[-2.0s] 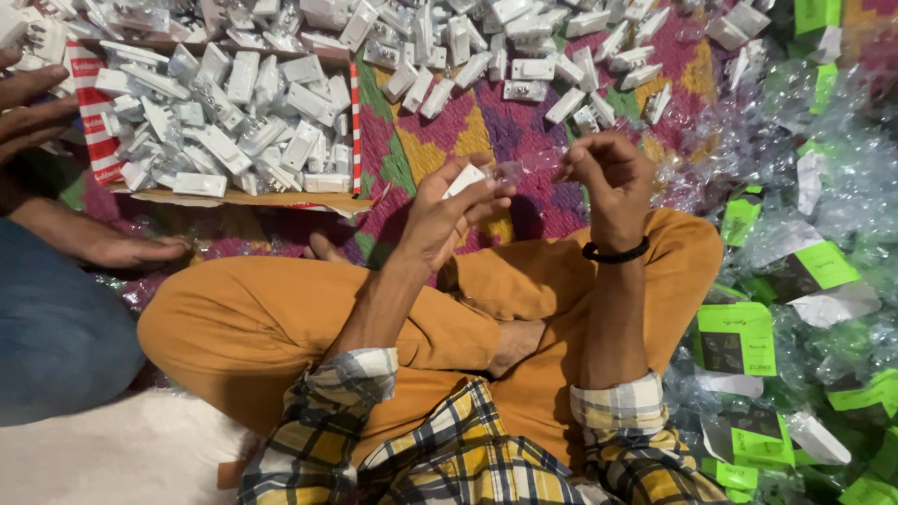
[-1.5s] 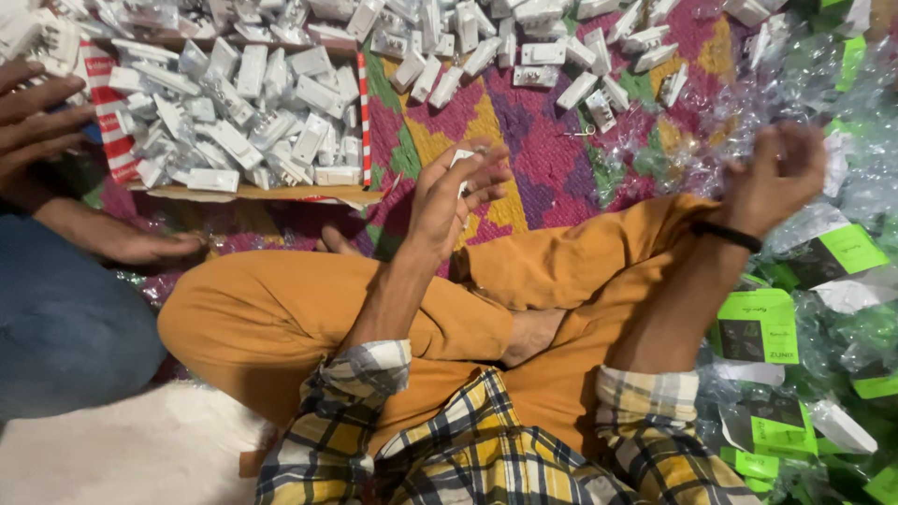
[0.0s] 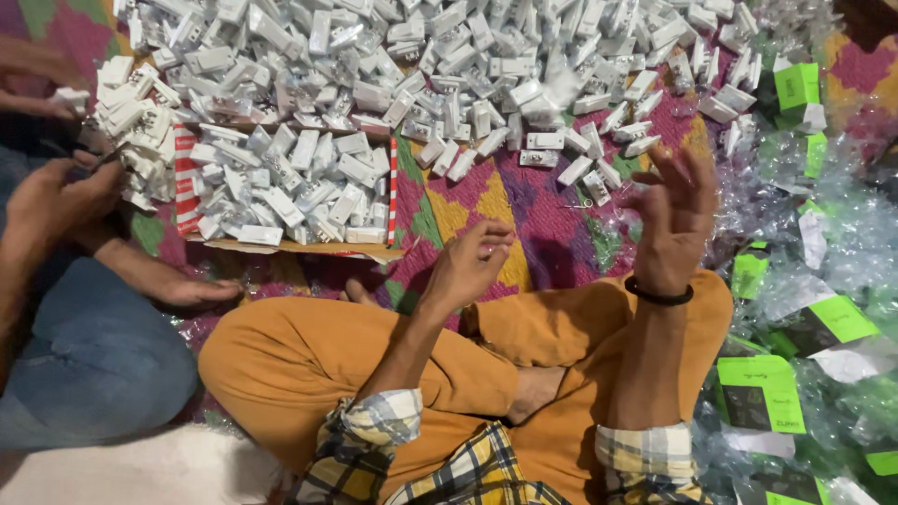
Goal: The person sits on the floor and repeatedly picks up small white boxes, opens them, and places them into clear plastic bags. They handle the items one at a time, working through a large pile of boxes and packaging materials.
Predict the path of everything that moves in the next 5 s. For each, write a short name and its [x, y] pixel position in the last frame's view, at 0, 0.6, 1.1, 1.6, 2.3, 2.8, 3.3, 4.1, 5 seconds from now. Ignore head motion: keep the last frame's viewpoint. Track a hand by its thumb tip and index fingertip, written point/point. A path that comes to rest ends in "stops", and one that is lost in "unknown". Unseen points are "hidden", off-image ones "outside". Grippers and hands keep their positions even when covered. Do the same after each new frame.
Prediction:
small white switch module: hidden hidden [371, 179] [463, 228] [466, 232] [461, 219] [457, 230] [466, 234] [467, 226]
clear plastic wrapper: hidden hidden [371, 179] [463, 228] [466, 232] [464, 219] [457, 230] [466, 234] [467, 226]
left hand: [506, 250]/[506, 230] [369, 228]/[359, 186] [375, 188]/[367, 164] [460, 211]/[468, 202] [476, 229]/[446, 202] [467, 231]/[460, 185] [457, 213]/[462, 189] [471, 213]/[462, 201] [470, 202]/[462, 184]
right hand: [645, 202]/[669, 174] [579, 205]/[578, 189] [567, 208]/[564, 199] [562, 198]/[563, 194] [511, 218]/[504, 218] [523, 212]/[516, 212] [496, 227]/[494, 220] [480, 239]/[477, 221] [506, 230]/[496, 223]

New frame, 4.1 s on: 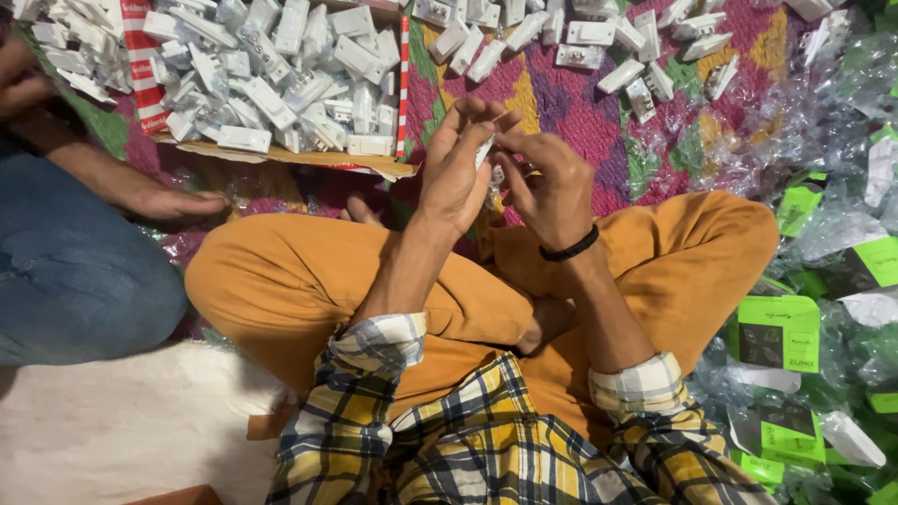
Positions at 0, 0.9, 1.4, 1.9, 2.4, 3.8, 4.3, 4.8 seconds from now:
small white switch module: [484, 150] [486, 140] [510, 145] [517, 146] [539, 140] [532, 164] [499, 172] [498, 167]
clear plastic wrapper: [484, 150] [486, 140] [510, 145] [517, 146] [539, 140] [532, 164] [499, 172] [498, 167]
left hand: [491, 125]/[482, 110] [491, 113]/[483, 89] [489, 114]/[522, 127] [531, 143]/[527, 141] [555, 147]/[550, 134] [520, 158]/[539, 142] [486, 149]/[499, 146] [487, 145]/[503, 150]
right hand: [502, 156]/[500, 132] [532, 147]/[521, 139] [534, 156]/[528, 141] [540, 160]/[543, 145] [558, 156]/[561, 152] [571, 140]/[564, 144] [517, 157]/[524, 149] [521, 154]/[525, 152]

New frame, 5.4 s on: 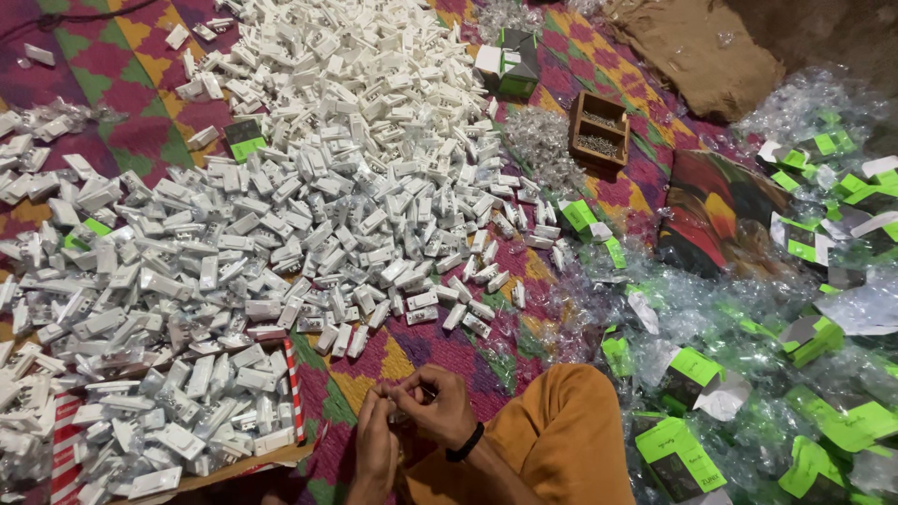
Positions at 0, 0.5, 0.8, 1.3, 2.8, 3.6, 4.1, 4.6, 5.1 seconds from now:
small white switch module: [390, 407] [392, 399] [393, 403] hidden [424, 410] [432, 425] [400, 403] [388, 396] [383, 395]
clear plastic wrapper: [390, 407] [392, 399] [393, 403] hidden [435, 386] [447, 373] [603, 297] [604, 298] hidden
left hand: [385, 396]/[397, 392] [392, 393]/[398, 384] [399, 403]/[394, 381] [413, 426]/[395, 381] [429, 418]/[432, 390] [451, 424]/[435, 394] [414, 404]/[408, 389] [398, 390]/[400, 376] [392, 391]/[394, 372]
right hand: [397, 391]/[406, 394] [399, 389]/[406, 388] [399, 391]/[403, 387] [405, 413]/[407, 404] [446, 346]/[446, 358] [460, 333]/[463, 346] [619, 289]/[618, 298] [615, 299]/[609, 292] [568, 308]/[558, 292]

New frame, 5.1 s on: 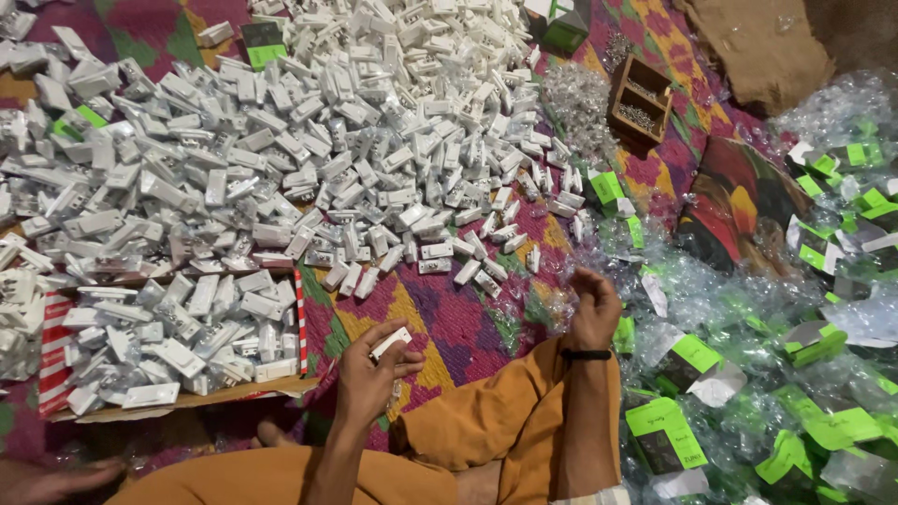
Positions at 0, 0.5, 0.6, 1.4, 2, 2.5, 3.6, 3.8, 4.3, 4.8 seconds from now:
small white switch module: hidden hidden hidden hidden [279, 316] [275, 313] [372, 351] [380, 348] stops
clear plastic wrapper: hidden hidden hidden hidden [279, 316] [275, 313] [372, 351] [380, 348] stops
left hand: [400, 342]/[403, 323] [406, 344]/[412, 328] [409, 349]/[408, 330] [330, 340]/[328, 318] [285, 332]/[278, 328] [277, 329]/[265, 305] [367, 339]/[366, 309] [380, 353]/[368, 308] [384, 345]/[364, 301] [408, 348]/[390, 314]
right hand: [584, 289]/[579, 272] [453, 315]/[447, 309] [428, 338]/[422, 329] [486, 298]/[484, 281] [511, 282]/[507, 262] [498, 285]/[499, 261] [418, 353]/[411, 351] [417, 353]/[409, 343] [417, 365]/[406, 352] [429, 337]/[424, 332]

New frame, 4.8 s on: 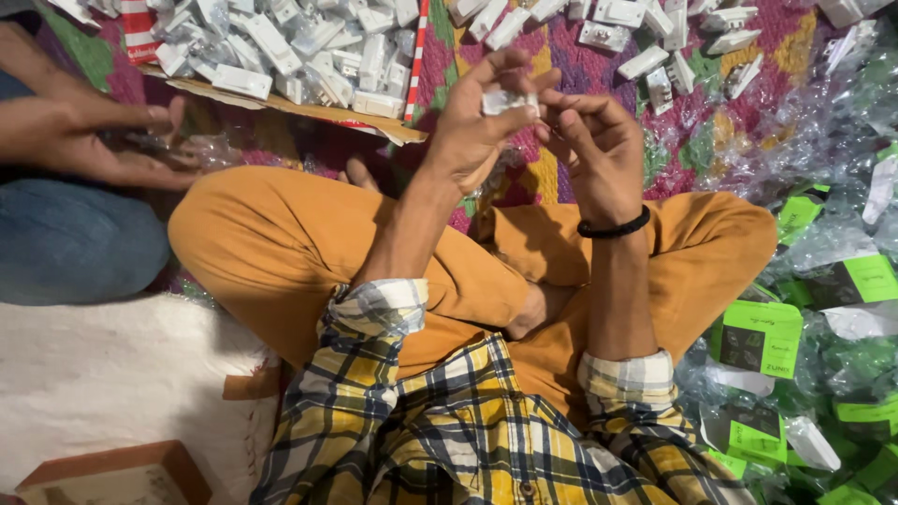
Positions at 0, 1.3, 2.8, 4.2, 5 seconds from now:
small white switch module: [508, 102] [499, 126] [491, 139] [489, 160] [497, 145]
clear plastic wrapper: [508, 102] [499, 126] [491, 139] [489, 160] [497, 145]
left hand: [539, 116]/[533, 62] [511, 98]/[513, 53] [494, 81]/[505, 89] [500, 140]/[506, 116] [499, 123]/[505, 100]
right hand: [570, 113]/[567, 105] [535, 124]/[534, 114] [538, 146]/[523, 131] [528, 163]/[523, 151] [528, 149]/[536, 135]

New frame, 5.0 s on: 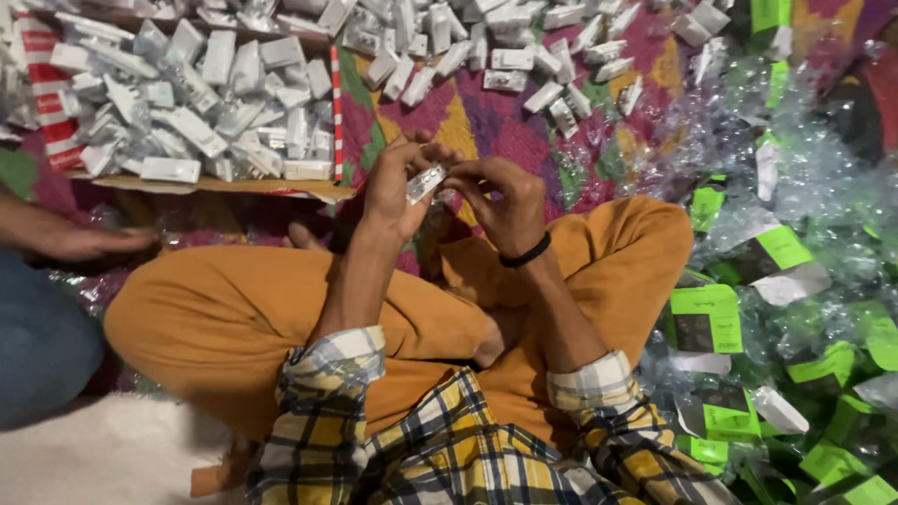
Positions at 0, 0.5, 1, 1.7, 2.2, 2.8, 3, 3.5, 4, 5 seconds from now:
small white switch module: [425, 182] [421, 184] [419, 185] [420, 171] [420, 181] [416, 180] [414, 175] [450, 168] [455, 160] [466, 149]
clear plastic wrapper: [425, 182] [421, 184] [419, 185] [420, 171] [420, 181] [420, 183] [437, 184] [451, 170] [457, 161] [469, 150]
left hand: [424, 162]/[425, 139] [420, 162]/[418, 138] [415, 160]/[405, 132] [416, 141]/[409, 129] [417, 142]/[412, 132] [413, 144]/[402, 135] [415, 157]/[402, 135] [446, 146]/[452, 149] [470, 175]/[459, 152] [462, 150]/[470, 135]
right hand: [452, 181]/[456, 168] [447, 188]/[446, 175] [449, 187]/[450, 175] [461, 173]/[463, 168] [442, 182]/[444, 175] [428, 209]/[430, 203] [463, 192]/[464, 185] [456, 179]/[464, 162] [461, 176]/[477, 164] [475, 156]/[483, 142]

